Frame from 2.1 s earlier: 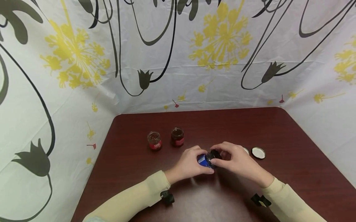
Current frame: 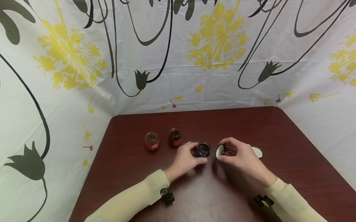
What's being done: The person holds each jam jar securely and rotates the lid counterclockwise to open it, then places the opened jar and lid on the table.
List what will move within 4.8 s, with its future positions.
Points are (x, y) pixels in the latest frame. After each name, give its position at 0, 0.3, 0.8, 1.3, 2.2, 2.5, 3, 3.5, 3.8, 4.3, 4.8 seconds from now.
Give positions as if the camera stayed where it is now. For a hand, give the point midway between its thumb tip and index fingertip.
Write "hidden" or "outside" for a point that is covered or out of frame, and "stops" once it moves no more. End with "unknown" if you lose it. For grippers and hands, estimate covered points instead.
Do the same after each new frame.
small glass jam jar with blue label: (201, 151) (201, 148) (200, 146) (199, 143) (196, 140) stops
black jar lid with white inside: (220, 152) (222, 150) (225, 153) (230, 155) (229, 157) (228, 157) (228, 156) (227, 155) stops
left hand: (207, 152) (206, 148) (205, 146) (204, 143) (201, 139) stops
right hand: (222, 151) (225, 150) (229, 153) (234, 156) (234, 157) (233, 157) (232, 156) (229, 153) stops

